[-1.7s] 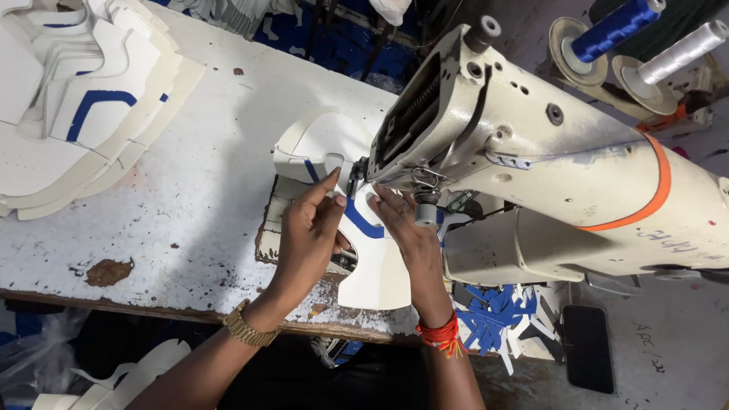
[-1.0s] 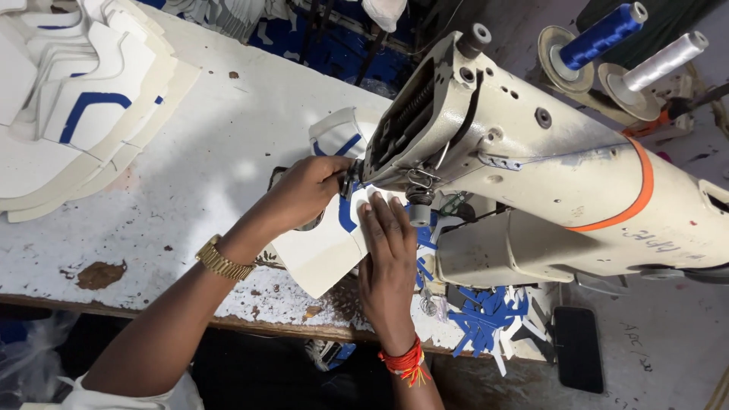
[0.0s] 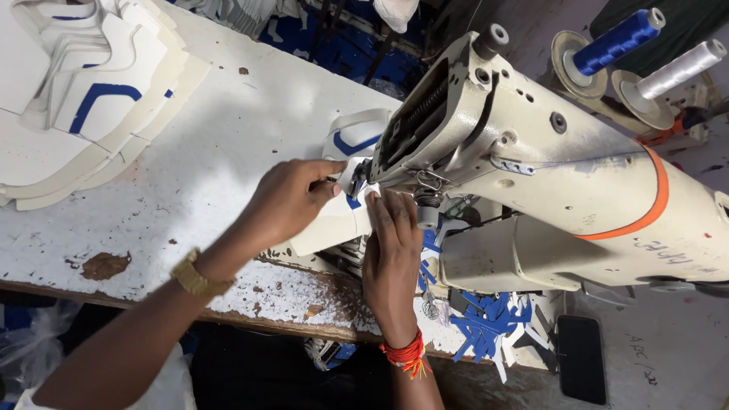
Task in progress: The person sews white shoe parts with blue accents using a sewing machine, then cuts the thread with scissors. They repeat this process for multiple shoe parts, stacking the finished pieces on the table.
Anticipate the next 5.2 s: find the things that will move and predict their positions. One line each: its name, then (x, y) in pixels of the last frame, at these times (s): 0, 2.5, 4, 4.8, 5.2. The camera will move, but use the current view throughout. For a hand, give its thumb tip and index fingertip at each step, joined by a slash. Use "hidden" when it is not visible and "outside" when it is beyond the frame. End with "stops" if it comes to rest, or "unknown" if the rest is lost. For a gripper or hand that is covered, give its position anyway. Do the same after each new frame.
white shoe upper with blue accent: (345, 188) (323, 164) stops
white shoe upper with blue accent: (57, 108) hidden (195, 313) (191, 318) (199, 311)
angled blue accent strip: hidden hidden (203, 289) (215, 288) (223, 284)
right hand: (378, 237)/(374, 193) (430, 243)/(429, 225) (214, 297)/(209, 287) (248, 282)/(245, 263) (228, 297)/(237, 270)

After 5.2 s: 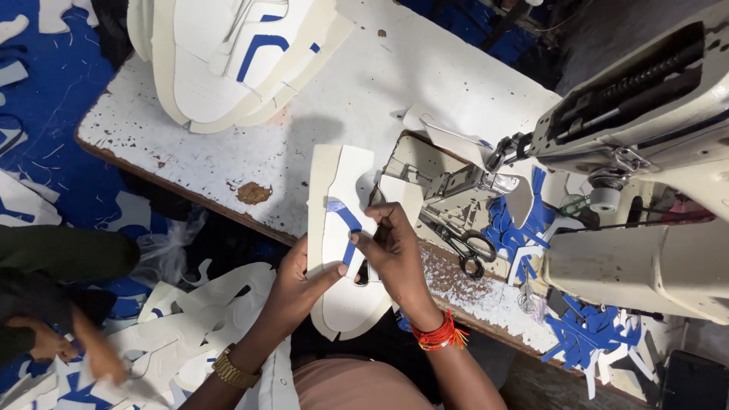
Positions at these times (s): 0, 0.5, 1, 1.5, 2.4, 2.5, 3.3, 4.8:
white shoe upper with blue accent: (353, 239) (355, 246) (359, 246) (374, 264) (422, 198) (422, 198) (420, 178) (485, 208)
angled blue accent strip: (352, 225) (354, 227) (360, 229) (394, 240) (461, 195) (462, 193) (466, 174) (483, 156)
left hand: (345, 266)/(343, 241) (348, 269)/(354, 256) (352, 271)/(356, 262) (373, 279)/(385, 265) (433, 194)/(451, 195) (434, 188)/(452, 190) (433, 170)/(448, 174) (482, 195)/(487, 178)
right hand: (355, 238)/(366, 215) (355, 238)/(348, 213) (362, 238)/(356, 218) (400, 245)/(393, 218) (481, 203)/(492, 176) (482, 202)/(494, 173) (468, 195)/(496, 164) (539, 222)/(548, 191)

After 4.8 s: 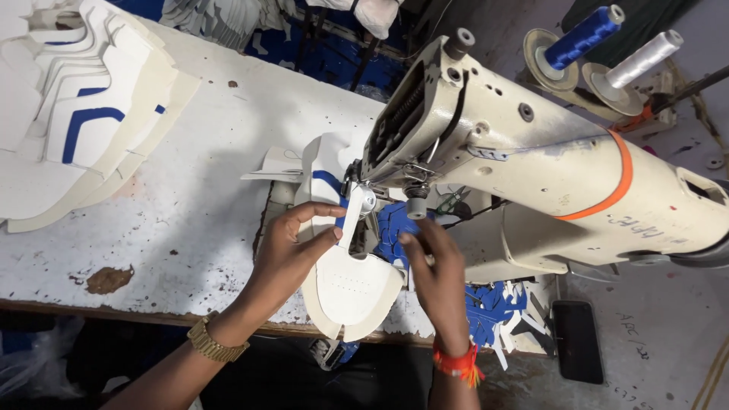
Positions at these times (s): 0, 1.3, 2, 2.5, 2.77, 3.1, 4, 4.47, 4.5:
white shoe upper with blue accent: (276, 166) (276, 166) (276, 166) (276, 166) (264, 132) (260, 117) (283, 86) hidden hidden
white shoe upper with blue accent: (347, 245) (356, 230) (350, 212) (351, 201) (351, 201) (351, 201) (351, 201) (338, 206) (340, 207)
angled blue accent strip: (339, 194) (341, 185) (337, 162) (329, 163) (329, 163) (329, 163) (329, 163) (330, 191) (333, 192)
black-handled scissors: (338, 272) (338, 272) (338, 272) (338, 272) (330, 265) (330, 282) (324, 276) (329, 260) (329, 260)
left hand: (340, 234)/(344, 215) (346, 230)/(345, 216) (339, 207)/(330, 198) (307, 183)/(286, 168) (295, 156)/(305, 147) (295, 188)/(278, 157) (263, 177)/(239, 145) (335, 190)/(335, 190) (334, 194)/(336, 192)
right hand: (399, 246)/(399, 215) (382, 266)/(399, 238) (382, 235)/(399, 208) (381, 283)/(385, 254) (372, 294)/(365, 266) (341, 322)/(342, 277) (343, 317)/(338, 271) (361, 288)/(358, 250) (360, 281)/(358, 241)

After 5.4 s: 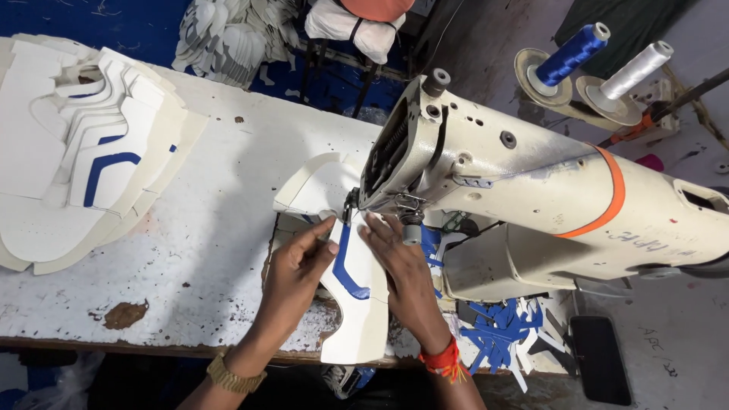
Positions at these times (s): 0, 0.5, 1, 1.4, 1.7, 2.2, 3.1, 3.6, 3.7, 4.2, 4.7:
white shoe upper with blue accent: (342, 245) (344, 238) (342, 224) (336, 228) (331, 225) (331, 223) (320, 214) (317, 202) stops
white shoe upper with blue accent: (63, 165) (63, 165) (63, 165) (63, 165) (63, 165) (63, 165) (63, 165) (84, 157) (76, 148) (151, 252) (231, 311)
angled blue accent strip: (341, 270) (343, 259) (349, 240) (347, 231) (346, 235) (342, 234) (342, 207) hidden hidden hidden hidden
black-handled scissors: (335, 290) (335, 290) (335, 290) (335, 290) (335, 290) (335, 290) (335, 290) (358, 290) (357, 286) (366, 293) (366, 293)
left hand: (337, 253)/(332, 222) (335, 250)/(331, 219) (338, 224)/(335, 195) (342, 207)/(354, 196) (339, 242)/(325, 206) (332, 229)/(328, 202) (326, 200)/(328, 191) (83, 175)/outside (72, 182)/outside (128, 253)/(111, 235) (201, 331)/(197, 320)
right hand: (374, 268)/(364, 228) (367, 273)/(357, 234) (357, 263)/(363, 212) (383, 265)/(372, 219) (380, 263)/(367, 227) (376, 264)/(361, 225) (362, 266)/(363, 222) (363, 326)/(364, 306) (371, 324)/(371, 300) (409, 294)/(411, 274) (412, 259)/(413, 241)

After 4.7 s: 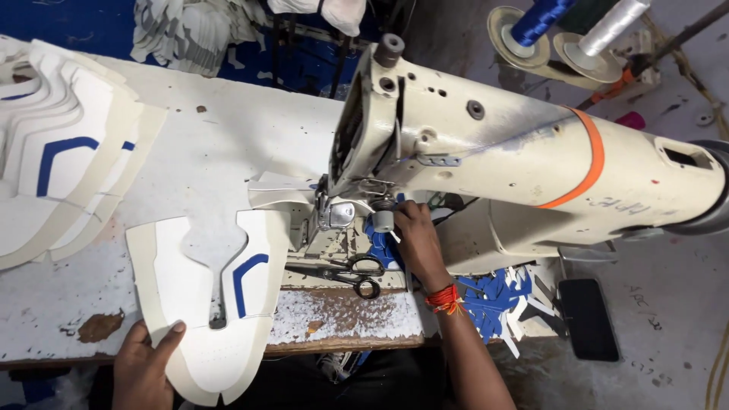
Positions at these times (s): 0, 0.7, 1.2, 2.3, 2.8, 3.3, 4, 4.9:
white shoe upper with blue accent: (211, 307) (232, 316) (230, 327) (232, 322) (240, 316) (239, 314) (244, 321) (286, 301)
angled blue accent strip: hidden (384, 304) (206, 309) (214, 304) (229, 300) (232, 294) (241, 296) (321, 276)
left hand: (181, 331)/(177, 320) (193, 341)/(190, 325) (202, 349)/(199, 329) (220, 348)/(206, 324) (232, 346)/(219, 322) (238, 345)/(239, 323) (239, 353)/(245, 335) (284, 299)/(306, 288)
right hand: (391, 237)/(390, 218) (396, 291)/(397, 288) (221, 317)/(213, 312) (233, 303)/(231, 271) (231, 310)/(220, 292) (236, 306)/(221, 284) (244, 309)/(225, 288) (340, 270)/(339, 244)

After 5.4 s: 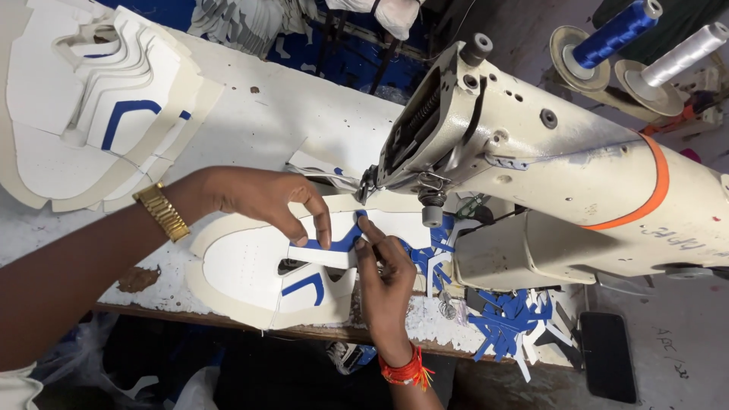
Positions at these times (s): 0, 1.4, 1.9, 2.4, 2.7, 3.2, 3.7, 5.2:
white shoe upper with blue accent: (296, 262) (294, 259) (311, 244) (357, 255) (357, 256) (346, 252) (362, 248) (378, 215)
angled blue accent strip: (344, 243) (341, 222) (348, 194) (352, 200) (356, 202) (353, 197) (357, 194) (361, 167)
left hand: (298, 248)/(324, 246) (311, 238)/(331, 230) (322, 228)/(339, 217) (347, 247)/(358, 228) (348, 249)/(359, 229) (343, 243)/(355, 227) (353, 240)/(362, 220) (360, 204)/(359, 190)
right hand: (361, 245)/(361, 223) (343, 258)/(357, 213) (346, 251)/(354, 210) (375, 249)/(366, 211) (387, 256)/(370, 217) (374, 254)/(364, 212) (426, 249)/(433, 229) (412, 224)/(419, 208)

